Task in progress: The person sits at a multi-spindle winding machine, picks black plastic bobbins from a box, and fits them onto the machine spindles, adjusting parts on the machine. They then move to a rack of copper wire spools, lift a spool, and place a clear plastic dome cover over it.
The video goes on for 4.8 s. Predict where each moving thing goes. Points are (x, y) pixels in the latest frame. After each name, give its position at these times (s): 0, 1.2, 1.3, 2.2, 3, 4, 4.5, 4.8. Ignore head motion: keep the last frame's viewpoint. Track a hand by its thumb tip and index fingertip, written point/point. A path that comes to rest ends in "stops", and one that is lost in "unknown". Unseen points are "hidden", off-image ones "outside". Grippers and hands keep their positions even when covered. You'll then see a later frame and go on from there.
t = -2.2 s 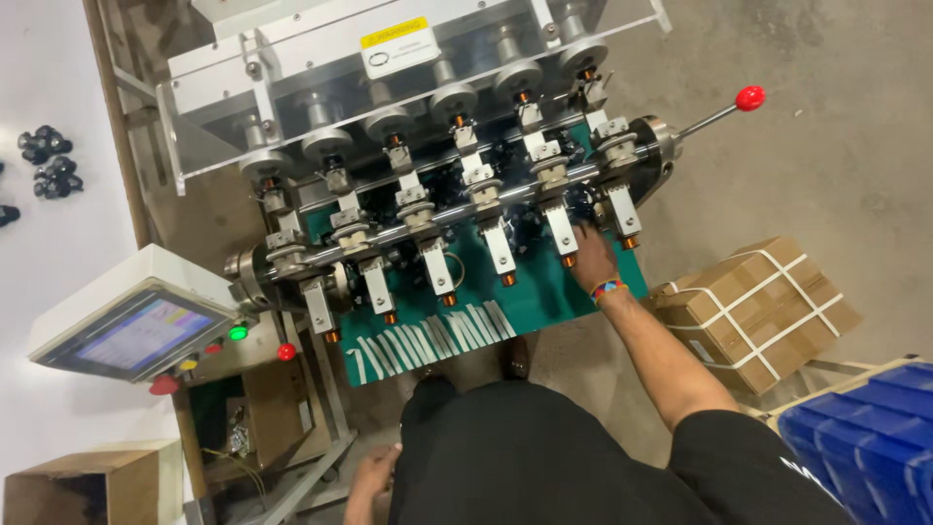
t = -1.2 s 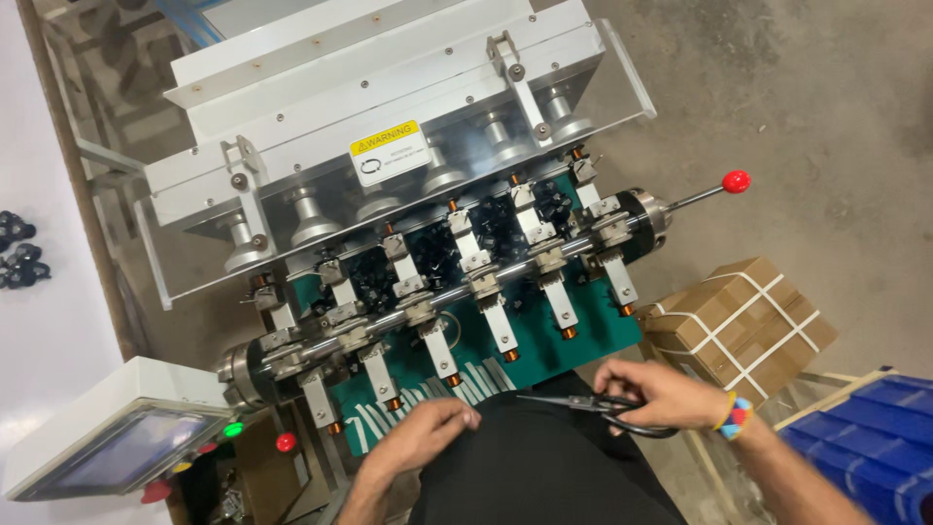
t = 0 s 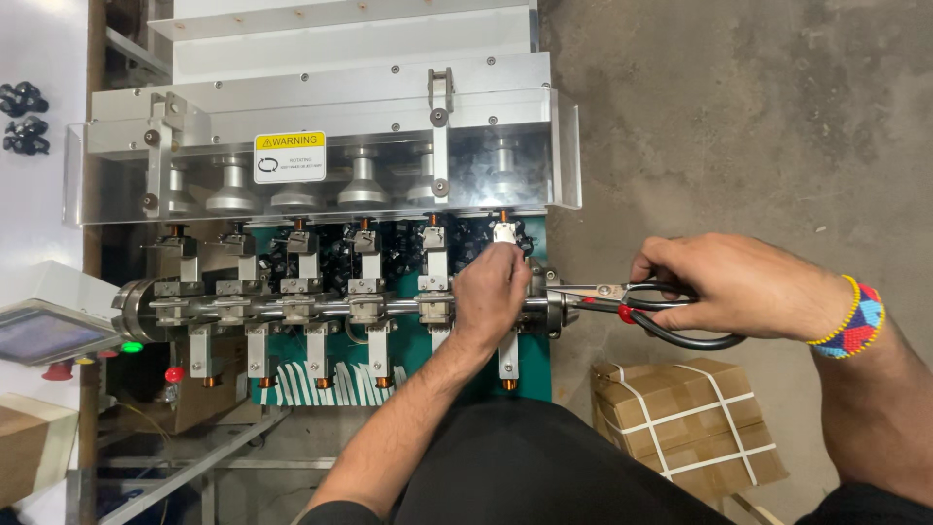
black-handled scissors: (641, 309) (538, 326) (541, 329) (425, 317) (352, 283) (374, 345) (285, 308) (214, 281)
left hand: (525, 257)/(521, 255) (454, 246)/(449, 243) (465, 245)/(458, 244) (344, 241)/(340, 237) (289, 243)/(280, 247) (319, 254)/(314, 255) (182, 239)/(187, 239) (172, 256)/(166, 261)
right hand: (649, 322)/(642, 277) (554, 347)/(541, 302) (555, 351)/(539, 307) (443, 340)/(431, 298) (354, 306)/(362, 256) (385, 366)/(375, 322) (286, 352)/(296, 283) (218, 309)/(231, 261)

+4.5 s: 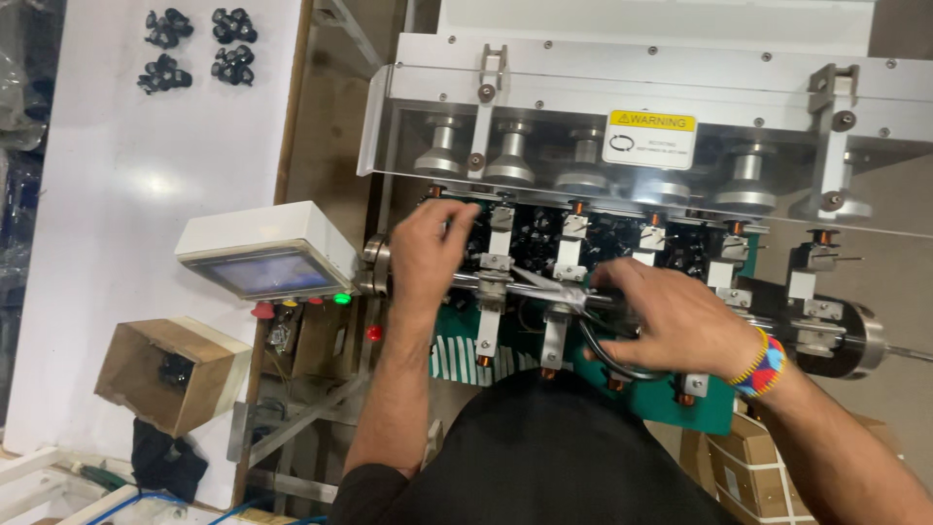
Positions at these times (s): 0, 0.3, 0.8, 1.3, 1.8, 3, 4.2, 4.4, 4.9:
black-handled scissors: (586, 303) (478, 258) (514, 335) (664, 402) hidden hidden hidden hidden hidden
black copper-wound bobbin: (764, 413) (764, 413) (764, 413) (764, 413) (764, 413) (746, 429) (560, 459) (573, 446) (547, 463)
left hand: (477, 211)/(468, 210) (430, 223)/(416, 226) (434, 218)/(431, 217) (465, 223)/(460, 217) (708, 427)/(743, 416) (658, 438)/(654, 417) (552, 442)/(561, 412) (560, 424)/(563, 394) (533, 454)/(529, 425)
right hand: (591, 351)/(596, 279) (483, 287)/(493, 239) (531, 363)/(524, 316) (652, 406)/(676, 400) (690, 326)/(707, 298) (728, 388)/(710, 400) (556, 469)/(552, 474) (558, 460)/(552, 467) (570, 362)/(568, 353)

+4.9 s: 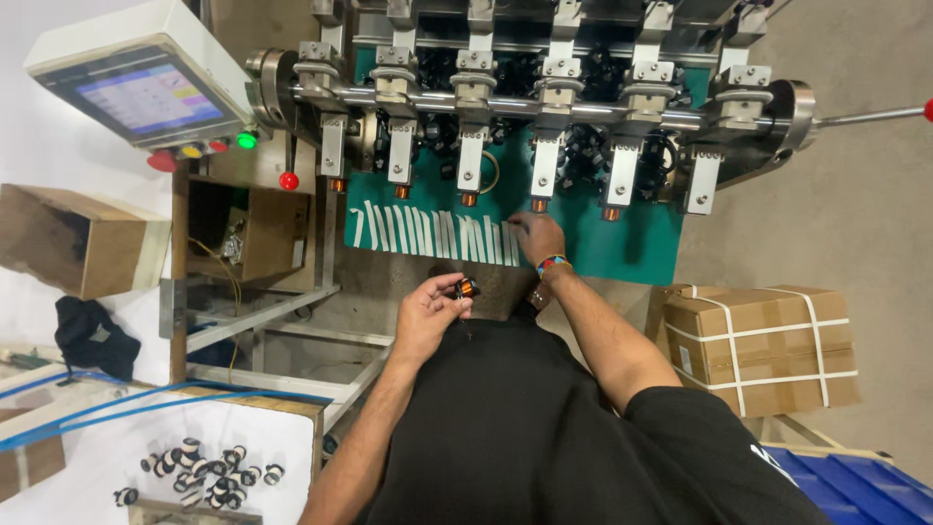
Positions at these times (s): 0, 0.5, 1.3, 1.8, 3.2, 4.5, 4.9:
black copper-wound bobbin: (464, 289) (463, 260) (437, 274) (418, 262) (519, 272) (643, 220) (638, 218)
black copper-wound bobbin: (612, 213) (612, 213) (612, 213) (612, 213) (612, 213) (612, 213) (584, 251)
white tape strip: (515, 244) (470, 291) (449, 306) hidden (524, 273) hidden hidden
left hand: (464, 302)/(462, 277) (469, 280)/(465, 241) (447, 289)/(451, 241) (426, 280)/(426, 229) (513, 289)/(525, 233) (554, 223)/(553, 226) (552, 262)/(558, 231)
right hand: (510, 221)/(508, 213) (475, 286)/(477, 269) (445, 290)/(444, 269) (433, 282)/(430, 272) (535, 274)/(535, 264) (619, 239)/(610, 225) (593, 237)/(575, 260)

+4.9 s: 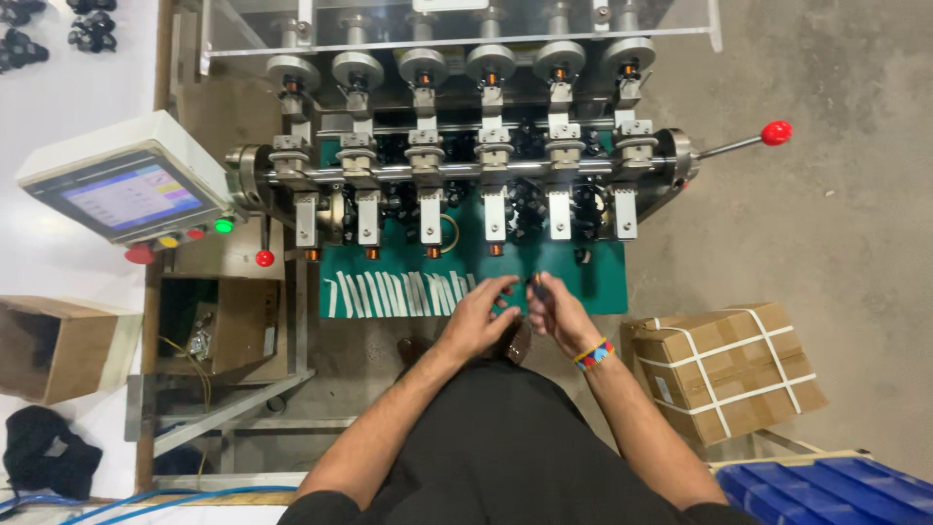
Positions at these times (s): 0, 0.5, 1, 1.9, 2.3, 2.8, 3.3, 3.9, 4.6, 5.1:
black copper-wound bobbin: (538, 286) (424, 302) (445, 303) (423, 331) (417, 301) (397, 300) (437, 313) (498, 314) (553, 276) (576, 269)
black copper-wound bobbin: (496, 249) (496, 249) (496, 249) (496, 249) (496, 249) (496, 249) (496, 249) (496, 249) (496, 249) (488, 282)
white tape strip: (470, 289) (470, 289) (470, 289) (472, 293) (432, 306) (434, 317) (448, 307) (502, 315) hidden hidden
left hand: (514, 303)/(514, 275) (435, 312)/(443, 286) (447, 317)/(448, 295) (428, 345)/(423, 322) (428, 317)/(426, 286) (418, 314)/(420, 291) (432, 309)/(451, 303) (500, 329)/(489, 281) (484, 260)/(486, 261) (458, 307)/(455, 286)
right hand: (546, 277)/(534, 300) (458, 312)/(444, 342) (464, 314)/(470, 318) (464, 273)/(463, 271) (434, 309)/(432, 292) (436, 338)/(434, 340) (460, 302)/(457, 289) (507, 310)/(507, 302) (545, 282)/(548, 265) (498, 271)/(488, 294)

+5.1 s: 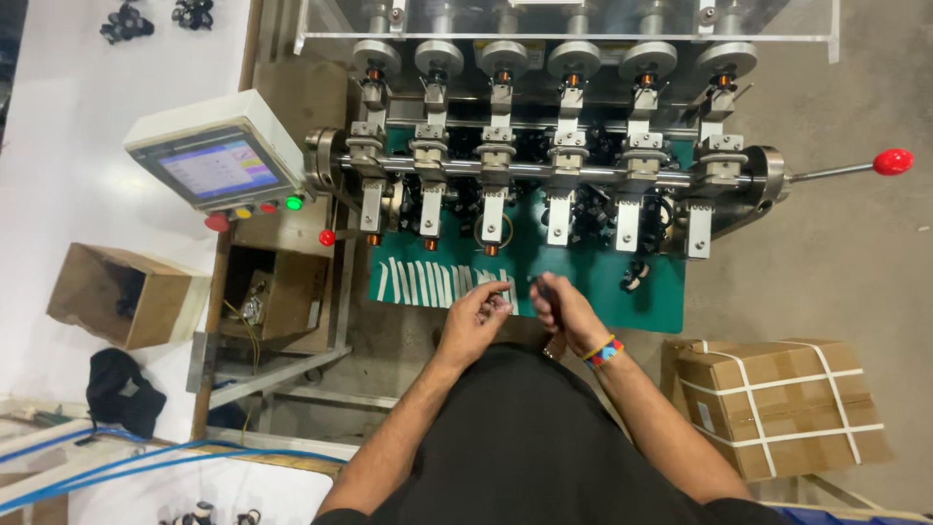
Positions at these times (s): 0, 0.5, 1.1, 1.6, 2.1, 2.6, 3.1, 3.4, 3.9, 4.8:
black copper-wound bobbin: (544, 287) (473, 294) (499, 303) (546, 302) (482, 300) (453, 305) (451, 313) (481, 305) (515, 290) (456, 303)
white tape strip: hidden hidden hidden hidden (514, 297) (514, 297) (517, 299) (499, 327) (530, 309) (476, 309)
left hand: (508, 307)/(507, 287) (487, 309)/(487, 281) (500, 315)/(503, 287) (539, 316)/(538, 290) (482, 313)/(475, 290) (466, 318)/(462, 297) (466, 327)/(465, 302) (487, 320)/(485, 286) (520, 303)/(520, 277) (454, 301)/(474, 294)
right hand: (551, 276)/(539, 297) (515, 303)/(499, 331) (527, 329)/(527, 340) (545, 329)/(544, 344) (514, 297)/(519, 274) (507, 300)/(509, 296) (511, 281)/(515, 279) (500, 318)/(501, 307) (536, 340)/(532, 347) (485, 305)/(487, 295)

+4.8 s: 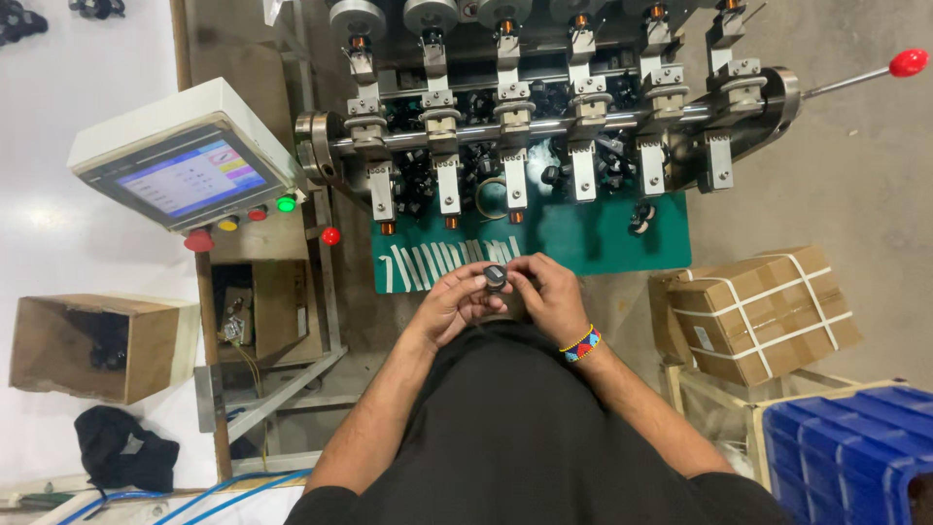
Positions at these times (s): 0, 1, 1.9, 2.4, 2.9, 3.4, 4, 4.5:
black copper-wound bobbin: (496, 277) (609, 251) (611, 219) stops
black copper-wound bobbin: (518, 216) (511, 205) (509, 269) (498, 258) (528, 257) (481, 291) (497, 269) (498, 260)
white tape strip: (515, 246) (515, 246) (515, 246) (515, 246) (515, 246) (515, 246) (507, 300) (516, 274)
left hand: (481, 276)/(497, 265) (522, 203)/(507, 190) (490, 287)/(489, 259) (487, 268)/(496, 248) (528, 270)/(526, 245) (482, 303)/(471, 282) (498, 287)/(488, 244) (504, 272)/(503, 248)
right hand: (515, 273)/(514, 263) (595, 250)/(603, 238) (517, 258)/(515, 287) (523, 305)/(515, 315) (538, 293)/(535, 299) (510, 244)/(507, 227) (513, 282)/(512, 265) (525, 302)/(520, 302)

